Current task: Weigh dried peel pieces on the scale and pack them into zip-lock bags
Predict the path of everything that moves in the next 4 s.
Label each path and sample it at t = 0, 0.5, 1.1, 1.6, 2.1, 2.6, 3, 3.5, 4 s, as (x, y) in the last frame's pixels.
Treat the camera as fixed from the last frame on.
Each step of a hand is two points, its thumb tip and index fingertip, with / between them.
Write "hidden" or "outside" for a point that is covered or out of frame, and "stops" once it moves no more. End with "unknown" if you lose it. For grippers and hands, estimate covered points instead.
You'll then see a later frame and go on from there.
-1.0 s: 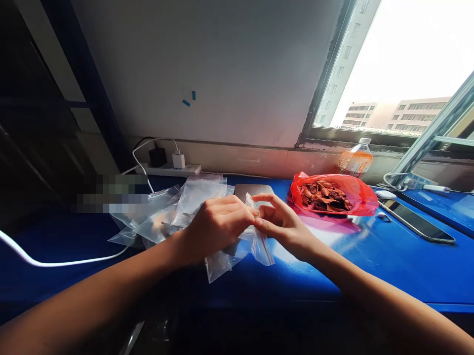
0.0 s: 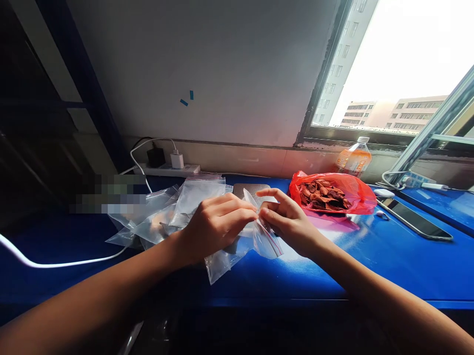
clear zip-lock bag: (240, 243) (240, 245) (239, 245) (238, 246) (239, 244) (242, 238) (235, 234) (226, 229) (245, 184)
left hand: (253, 218)/(258, 222) (253, 218)/(257, 224) (253, 219)/(256, 225) (256, 221)/(255, 225) (254, 220)/(256, 226) (254, 221)/(257, 228) (247, 214)/(250, 219) (237, 197)/(240, 197) (204, 156)/(200, 160)
right hand: (258, 208)/(259, 198) (257, 222)/(254, 202) (257, 224)/(263, 232) (262, 223)/(263, 229) (264, 224)/(263, 229) (271, 214)/(270, 217) (256, 225)/(257, 226) (255, 231)/(271, 240) (277, 195)/(263, 191)

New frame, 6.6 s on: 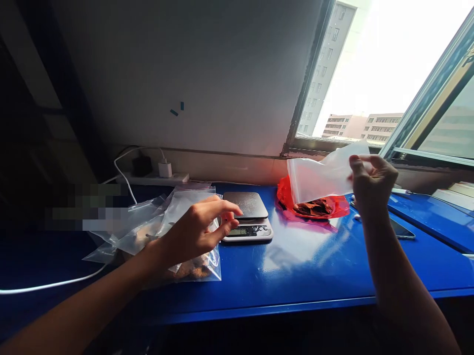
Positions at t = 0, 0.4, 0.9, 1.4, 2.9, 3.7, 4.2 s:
clear zip-lock bag: (326, 176) (257, 201) (252, 215) (259, 214) (267, 196) (285, 247) (269, 258)
left hand: (236, 223)/(240, 217) (224, 193)/(225, 193) (225, 195)/(223, 200) (228, 194)/(230, 202) (234, 215)/(227, 217) (238, 229)/(231, 234) (237, 219)/(231, 223)
right hand: (348, 160)/(347, 162) (283, 182)/(283, 191) (279, 188)/(281, 204) (290, 180)/(290, 193) (318, 177)/(313, 188) (280, 206)/(280, 212) (280, 208)/(289, 223)

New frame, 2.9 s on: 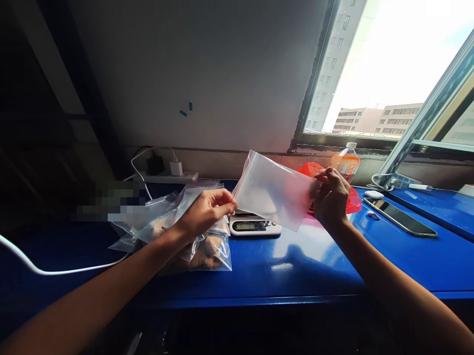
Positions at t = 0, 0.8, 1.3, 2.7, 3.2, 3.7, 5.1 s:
clear zip-lock bag: (274, 190) (292, 240) (277, 249) (258, 256) (263, 261) (248, 267) (249, 285)
left hand: (242, 208)/(236, 211) (246, 222)/(239, 226) (245, 212)/(240, 216) (243, 205)/(247, 217) (246, 211)/(252, 221) (247, 219)/(250, 233) (250, 229)/(248, 234)
right hand: (327, 170)/(321, 182) (288, 199)/(288, 206) (287, 202)/(296, 216) (277, 206)/(261, 219) (273, 212)/(265, 229) (269, 222)/(271, 244) (258, 226)/(257, 232)

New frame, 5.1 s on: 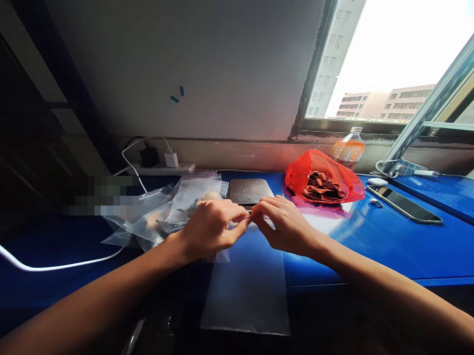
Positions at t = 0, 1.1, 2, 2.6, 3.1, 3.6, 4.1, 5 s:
clear zip-lock bag: (247, 276) (240, 271) (248, 270) (273, 266) (281, 250) (279, 244) (280, 240) (306, 221)
left hand: (247, 220)/(245, 226) (243, 216)/(243, 218) (240, 212)/(240, 216) (246, 216)/(245, 221) (244, 212)/(240, 219) (244, 207)/(239, 214) (245, 208)/(240, 213) (192, 187)/(188, 180)
right hand: (255, 217)/(255, 223) (257, 215)/(256, 218) (261, 215)/(262, 216) (259, 213)/(264, 216) (276, 203)/(282, 203) (275, 194)/(281, 196) (275, 191)/(283, 189) unknown

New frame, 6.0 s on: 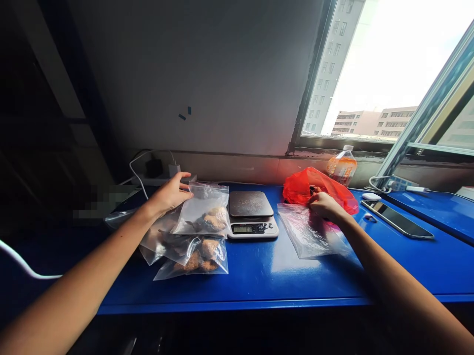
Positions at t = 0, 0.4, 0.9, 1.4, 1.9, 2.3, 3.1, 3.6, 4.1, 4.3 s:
zip-lock bag with round tan pieces: (203, 210) (215, 216) (232, 266) (234, 280) (234, 283) stops
left hand: (195, 194)/(191, 176) (208, 191)/(208, 176) (236, 221)/(249, 205) (238, 226)/(249, 222) (238, 226)/(247, 226) (240, 228)/(249, 229) (236, 227)/(256, 228) (243, 236)/(260, 228) (242, 235)/(261, 229) (244, 232)/(261, 225)

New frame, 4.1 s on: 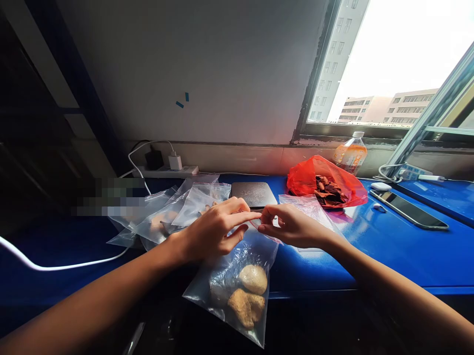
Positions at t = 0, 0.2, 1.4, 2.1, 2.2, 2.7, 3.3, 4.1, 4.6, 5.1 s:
zip-lock bag with round tan pieces: (237, 278) (237, 278) (237, 284) (236, 286) (236, 287) (237, 289) (239, 278) (251, 227) (257, 217) (203, 183)
left hand: (244, 226)/(264, 220) (246, 223)/(264, 216) (254, 223)/(256, 222) (253, 222)/(253, 227) (254, 221)/(256, 227) (253, 227)/(258, 239) (252, 216)/(249, 213) (251, 224)/(244, 173) (264, 240)/(255, 178) (213, 175)/(212, 144)
right hand: (258, 229)/(266, 230) (258, 223)/(266, 227) (254, 227)/(267, 229) (255, 220)/(264, 232) (255, 219)/(263, 232) (256, 219)/(265, 231) (256, 220)/(264, 229) (282, 194)/(296, 209) (297, 225)/(294, 219) (320, 179)/(320, 181)

